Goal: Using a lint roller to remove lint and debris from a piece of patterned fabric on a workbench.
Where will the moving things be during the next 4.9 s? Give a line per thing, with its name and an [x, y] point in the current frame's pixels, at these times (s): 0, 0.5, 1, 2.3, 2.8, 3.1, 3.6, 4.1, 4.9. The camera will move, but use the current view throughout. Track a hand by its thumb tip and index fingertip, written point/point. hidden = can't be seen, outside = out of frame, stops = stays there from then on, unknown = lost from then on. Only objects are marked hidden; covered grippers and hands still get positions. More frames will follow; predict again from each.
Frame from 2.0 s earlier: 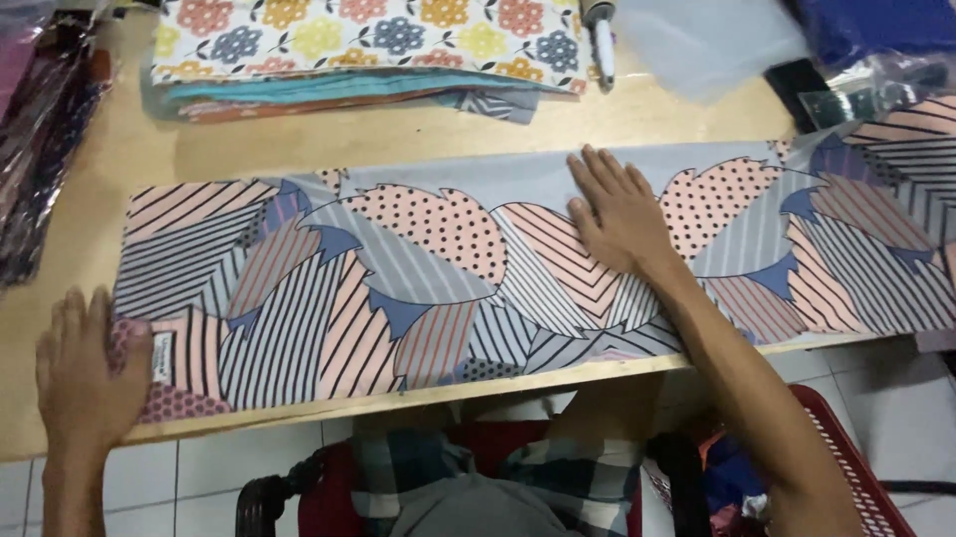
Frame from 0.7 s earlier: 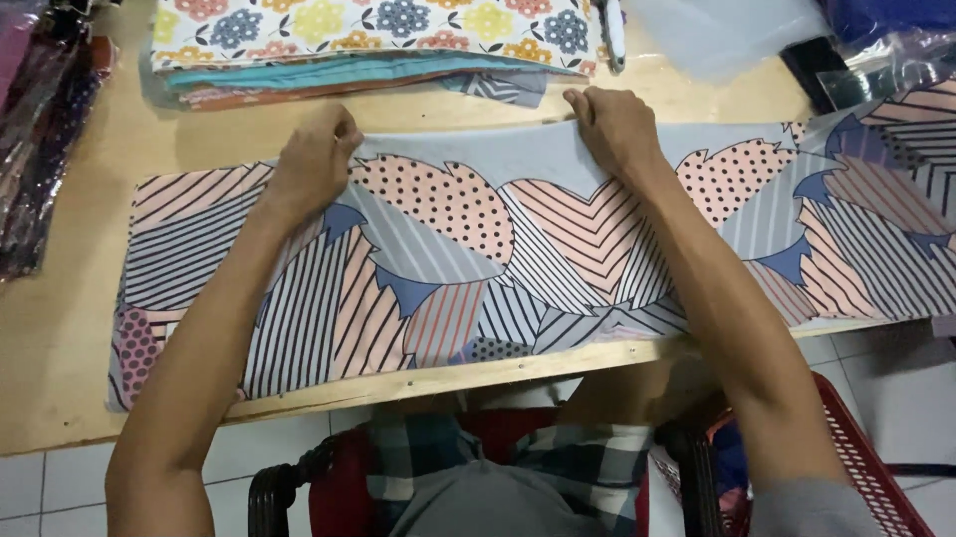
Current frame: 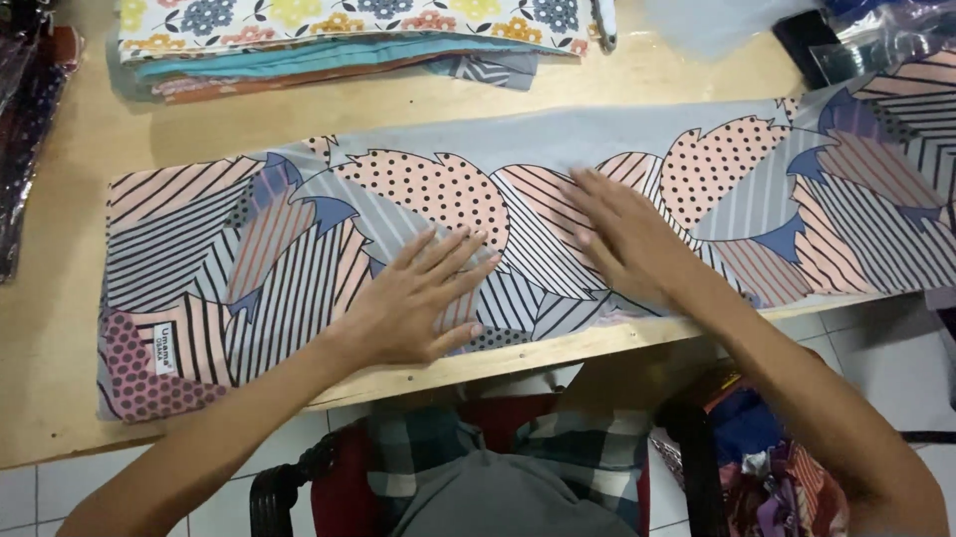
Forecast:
left hand: [485, 332]/[499, 265] [457, 361]/[482, 307] [448, 316]/[446, 318] [450, 337]/[469, 302] [172, 398]/[204, 307] [82, 405]/[109, 323] [130, 201]/[127, 167] [146, 159]/[155, 157] [441, 235]/[446, 185]
right hand: [577, 236]/[556, 189] [588, 272]/[571, 213] [593, 272]/[574, 222] [545, 320]/[546, 305] [622, 333]/[566, 297] [637, 345]/[578, 299] [581, 246]/[555, 217] [539, 107]/[551, 114] [591, 117]/[575, 94]

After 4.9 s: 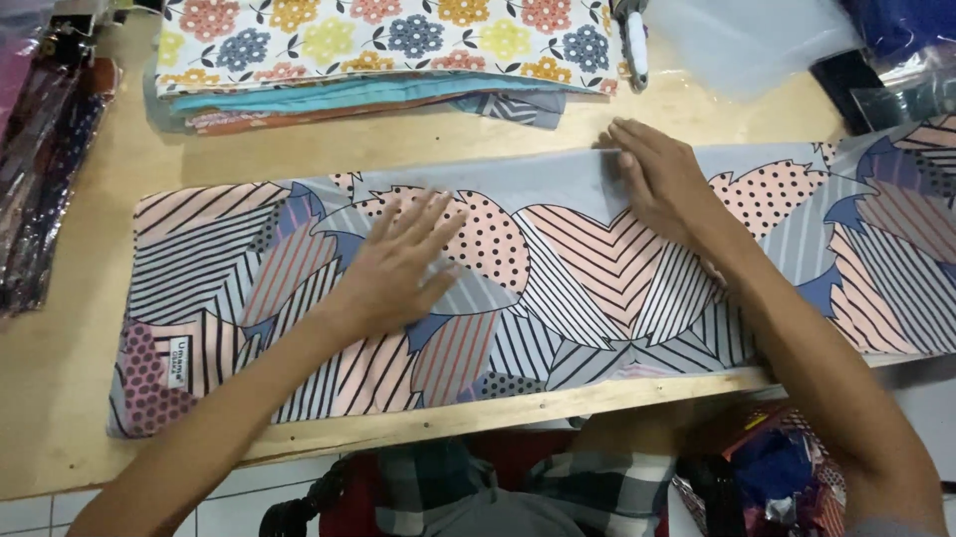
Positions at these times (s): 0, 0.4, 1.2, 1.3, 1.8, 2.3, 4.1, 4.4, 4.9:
lint roller: [630, 24] [630, 24] [630, 24] [630, 24] [630, 24] [630, 24] outside outside [619, 65]
left hand: [463, 270]/[469, 219] [391, 237]/[379, 178] [512, 253]/[518, 202] [549, 252]/[547, 192] [312, 242]/[298, 213] [346, 170]/[326, 130] unknown
right hand: [619, 155]/[603, 129] [618, 180]/[625, 131] [596, 186]/[597, 136] [576, 204]/[575, 156] [569, 211]/[569, 159] [616, 157]/[620, 116] [614, 66]/[644, 50] [610, 29]/[636, 26] [630, 140]/[627, 144]

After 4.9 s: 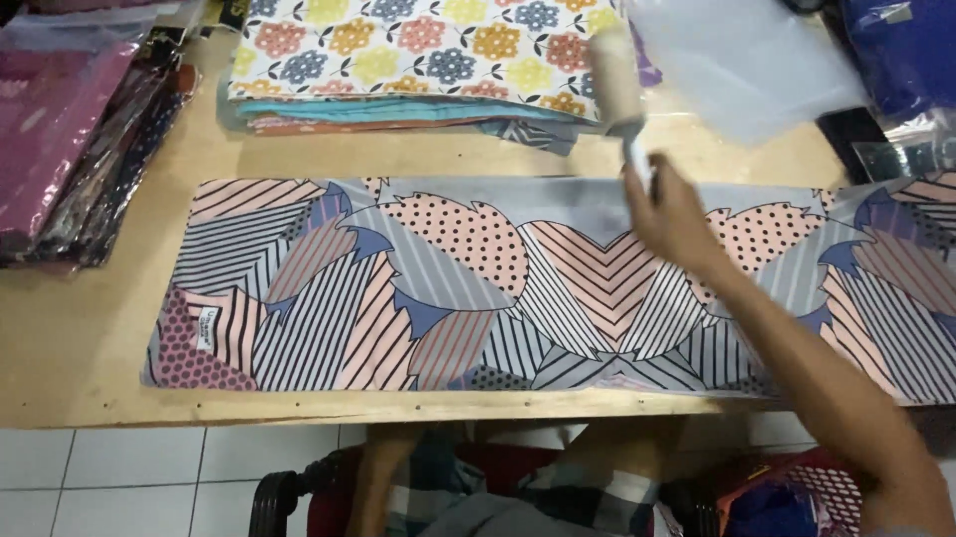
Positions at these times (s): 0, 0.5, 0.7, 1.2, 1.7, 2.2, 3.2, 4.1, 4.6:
lint roller: [620, 101] [515, 302] [487, 360] [504, 346] [571, 353] [550, 353] [407, 317] [217, 321] [175, 323]
left hand: [373, 514]/[366, 513] [394, 464]/[389, 451] [475, 473]/[484, 434] [501, 418]/[487, 399] [568, 432]/[543, 395] [539, 450]/[521, 412] [409, 394]/[383, 389] [231, 403]/[205, 394] [182, 409]/[162, 393]
right hand: [629, 170]/[628, 174] [541, 384]/[532, 379] [513, 443]/[512, 418] [602, 394]/[599, 361] [617, 310]/[616, 262] [614, 313]/[612, 265] [621, 312]/[619, 265] [635, 312]/[633, 264] [634, 308]/[635, 261]

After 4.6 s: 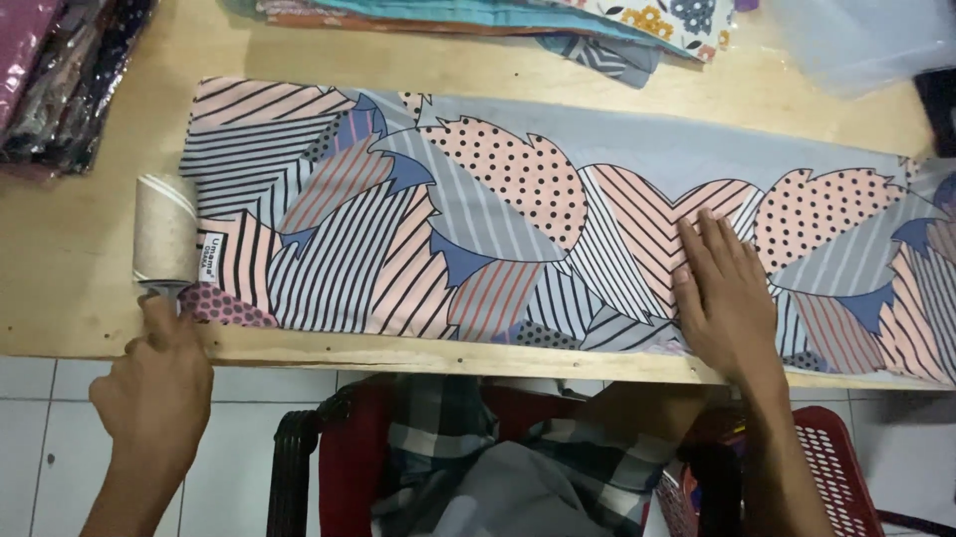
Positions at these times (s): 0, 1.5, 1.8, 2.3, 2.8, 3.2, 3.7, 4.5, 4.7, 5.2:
lint roller: [164, 243] [495, 296] [450, 281] [353, 262] [220, 258] [140, 265] [96, 249] [609, 212] [605, 217] [509, 164]
left hand: [178, 336]/[154, 318] [494, 370]/[458, 368] [451, 357]/[412, 357] [362, 339]/[329, 350] [241, 329]/[201, 345] [161, 334]/[110, 347] [134, 317]/[118, 340] [591, 275]/[564, 274] [583, 276]/[558, 283] [497, 234]/[472, 237]
right hand: [680, 266]/[684, 214] [653, 224]/[662, 169] [653, 225]/[664, 169] [658, 225]/[669, 170] [660, 224]/[671, 169] [663, 220]/[673, 166] [674, 207]/[673, 162] [651, 149]/[638, 103] stops

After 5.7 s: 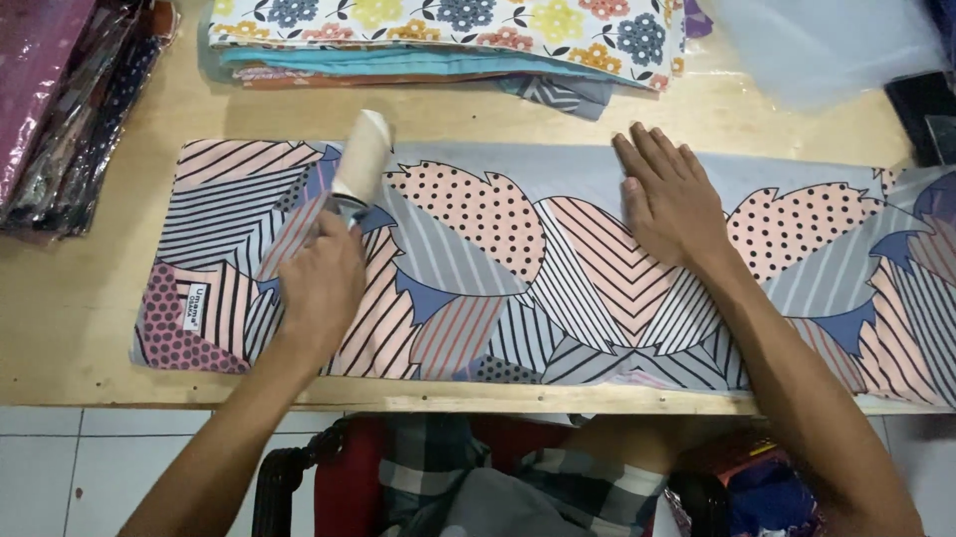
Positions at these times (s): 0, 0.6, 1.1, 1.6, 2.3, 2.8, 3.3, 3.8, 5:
lint roller: [358, 170] [201, 151] [178, 151] [263, 165] [429, 243] [389, 226] [314, 210] [220, 199] [131, 214]
left hand: [362, 234]/[330, 233] [211, 209]/[177, 211] [180, 201]/[156, 209] [266, 234]/[243, 246] [421, 311]/[395, 316] [386, 292]/[357, 299] [319, 277]/[287, 282] [230, 257]/[199, 279] [148, 264]/[126, 291]

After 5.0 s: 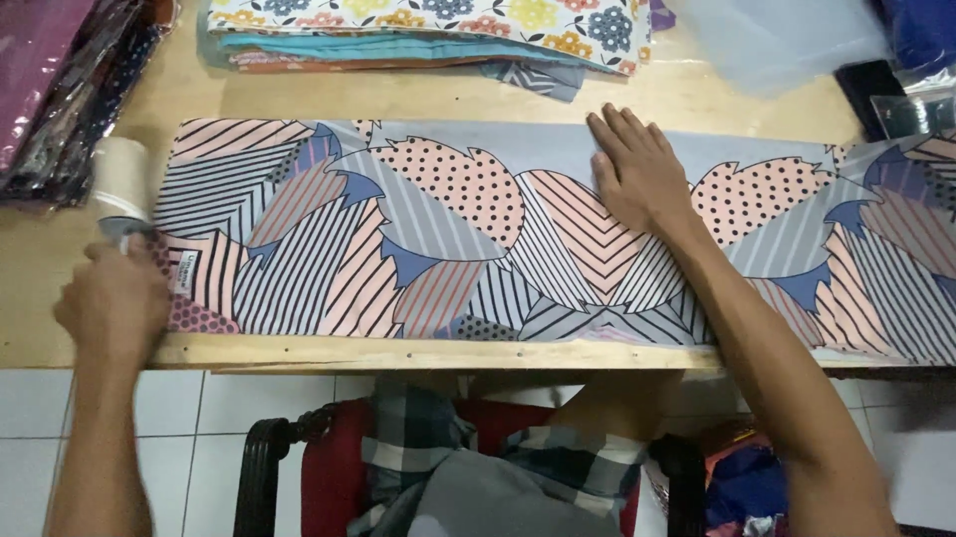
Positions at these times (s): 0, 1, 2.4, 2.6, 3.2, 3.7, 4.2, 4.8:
lint roller: [122, 191] [410, 289] [164, 274] [138, 277] [83, 283] [532, 254] [523, 253] [449, 235]
left hand: [137, 239]/[114, 267] [407, 351]/[375, 352] [178, 337]/[139, 355] [154, 339]/[119, 363] [120, 343]/[85, 363] [513, 315]/[489, 321] [513, 307]/[480, 324] [451, 289]/[411, 316]

